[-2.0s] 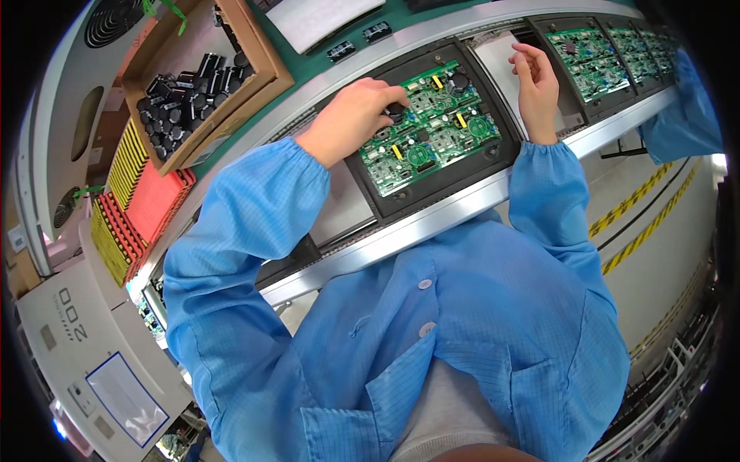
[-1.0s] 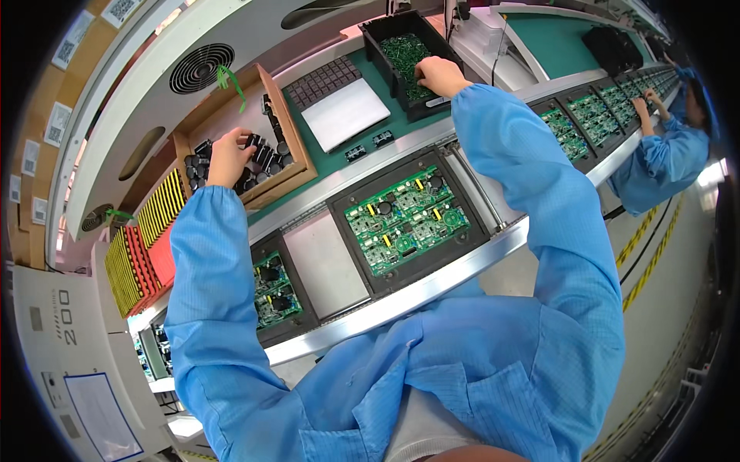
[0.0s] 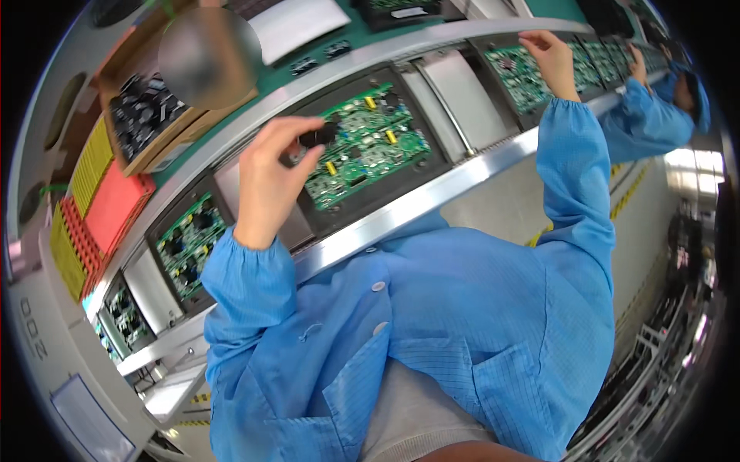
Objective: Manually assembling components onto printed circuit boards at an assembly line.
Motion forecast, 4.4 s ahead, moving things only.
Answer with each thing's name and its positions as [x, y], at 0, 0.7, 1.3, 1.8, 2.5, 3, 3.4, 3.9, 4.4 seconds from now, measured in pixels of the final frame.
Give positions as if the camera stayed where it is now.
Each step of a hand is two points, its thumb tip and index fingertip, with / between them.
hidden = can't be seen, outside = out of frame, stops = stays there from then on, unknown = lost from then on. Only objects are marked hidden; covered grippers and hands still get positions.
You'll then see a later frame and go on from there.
black cylindrical capacitor: [318, 135] [343, 177] [346, 175] [345, 177] [348, 174] [351, 172] [351, 172] hidden hidden
black cylindrical capacitor: hidden hidden hidden hidden hidden [179, 71] [181, 40] [411, 141] [404, 145]
left hand: [319, 152]/[319, 122] [345, 189]/[341, 166] [352, 185]/[349, 164] [351, 189]/[351, 169] [352, 188]/[352, 159] [180, 80]/[184, 59] [188, 44]/[187, 27] [409, 157]/[413, 132] [402, 160]/[409, 138]
right hand: [521, 39]/[520, 33] [532, 87]/[533, 80] [534, 87]/[535, 79] [534, 87]/[535, 79] [530, 85]/[534, 76] outside outside outside outside

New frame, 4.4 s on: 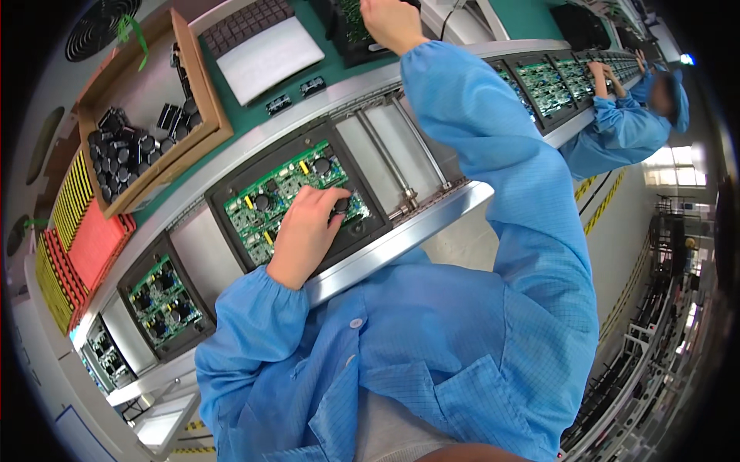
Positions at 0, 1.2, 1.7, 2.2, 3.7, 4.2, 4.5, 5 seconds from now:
black cylindrical capacitor: [341, 204] [333, 211] [330, 213] [328, 214] hidden hidden hidden hidden
left hand: [340, 219]/[345, 197] [330, 222]/[335, 199] [327, 224]/[333, 202] [327, 226]/[332, 203] [454, 140]/[441, 142] [466, 137]/[462, 144] [460, 137]/[459, 142] [451, 146]/[449, 150]
right hand: outside/[374, 8] [523, 103]/[524, 99] [519, 104]/[521, 101] [518, 104]/[522, 98] [510, 117]/[514, 115] [503, 139]/[505, 138] stops

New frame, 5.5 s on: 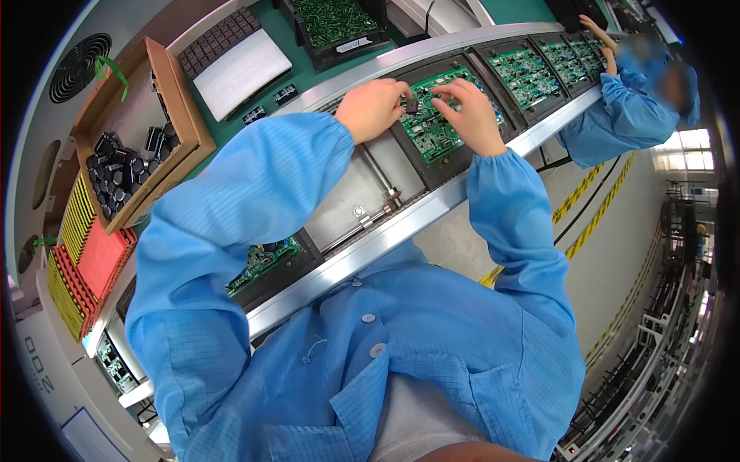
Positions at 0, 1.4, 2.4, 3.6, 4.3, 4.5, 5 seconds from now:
small dark rectangular component: [409, 104] [441, 118] [444, 145] hidden hidden hidden hidden
small dark rectangular component: hidden [491, 94] [479, 124] hidden hidden hidden hidden
left hand: [396, 112]/[402, 102] [439, 115]/[439, 103] [435, 146]/[432, 139] [426, 164]/[425, 161] [245, 40]/[242, 24] [231, 48]/[232, 36] [330, 48]/[330, 31]
right hand: [434, 104]/[434, 92] [496, 96]/[497, 87] [482, 124]/[479, 119] [455, 79]/[448, 73] [259, 20]/[251, 19] [242, 26]/[243, 26] [451, 62]/[449, 49]

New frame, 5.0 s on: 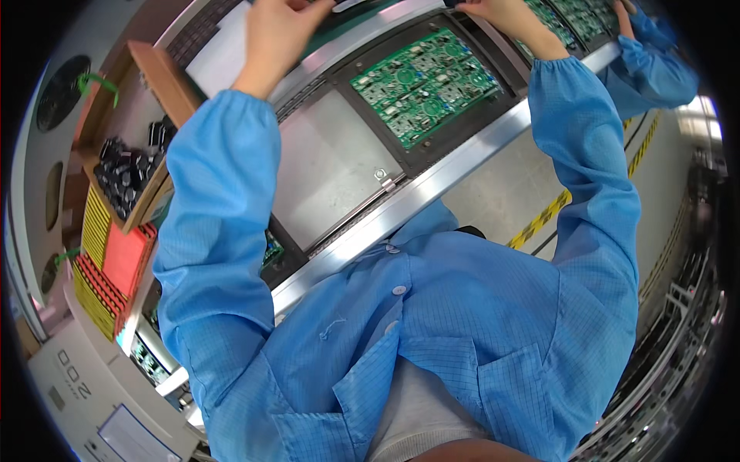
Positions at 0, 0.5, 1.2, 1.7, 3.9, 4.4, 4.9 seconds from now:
small dark block components: hidden [397, 55] [388, 53] [425, 85] hidden hidden hidden
small dark block components: [452, 3] [448, 31] [439, 31] [474, 37] hidden hidden hidden
pair of yellow and black components: hidden hidden hidden hidden hidden [117, 207] [96, 168]
pair of yellow and black components: hidden hidden hidden hidden hidden [142, 113] [445, 24]
left hand: [327, 8]/outside [398, 61]/[400, 49] [390, 62]/[391, 48] [418, 90]/[426, 80] [121, 204]/[110, 202] [122, 202]/[111, 199] [105, 164]/[94, 157]
right hand: [458, 9]/outside [455, 34]/[448, 26] [446, 35]/[438, 28] [480, 45]/[476, 32] [118, 199]/[116, 192] [158, 104]/[138, 98] [447, 28]/[433, 13]

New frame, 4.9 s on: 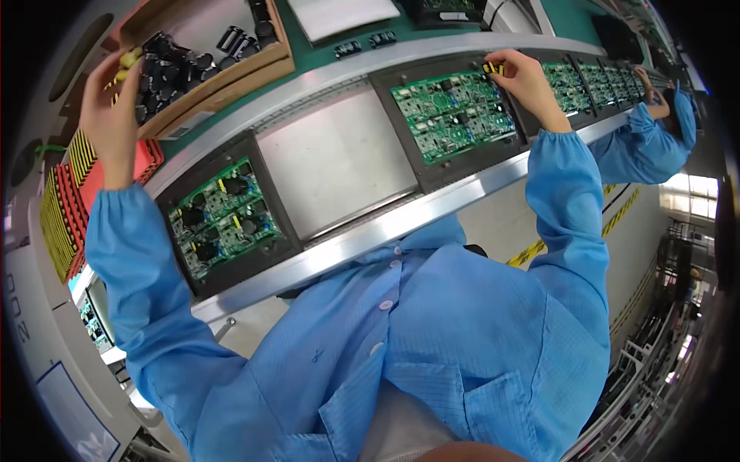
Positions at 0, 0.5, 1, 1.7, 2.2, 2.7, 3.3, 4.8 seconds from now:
pair of yellow and black components: [126, 65] [402, 88] [413, 94] [424, 102] [432, 128] [435, 130] hidden [444, 125]
pair of yellow and black components: [495, 68] [472, 77] [479, 80] [485, 112] [496, 110] stops
left hand: [139, 64]/[130, 51] [410, 94]/[411, 82] [416, 101]/[416, 89] [430, 117]/[429, 103] [428, 134]/[436, 126] [428, 131]/[434, 126] [242, 21]/[235, 10] [431, 107]/[439, 84]
right hand: [493, 72]/[487, 55] [474, 81]/[470, 70] [478, 82]/[477, 75] [488, 117]/[484, 103] [496, 109]/[496, 100] [510, 89]/[508, 80] [266, 6]/[262, 3] [507, 81]/[501, 65]

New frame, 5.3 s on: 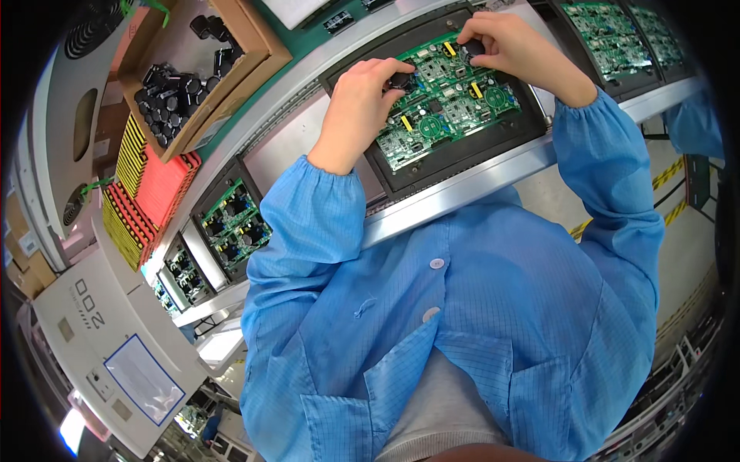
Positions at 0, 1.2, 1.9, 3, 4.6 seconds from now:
black cylindrical capacitor: hidden hidden [184, 74] [314, 90] [428, 129]
left hand: [399, 95]/[407, 72] [401, 100]/[406, 75] [185, 76]/[184, 60] [311, 112]/[297, 79] [345, 89]/[338, 65]
right hand: [477, 58]/[466, 39] outside outside [616, 51]/[618, 45] outside

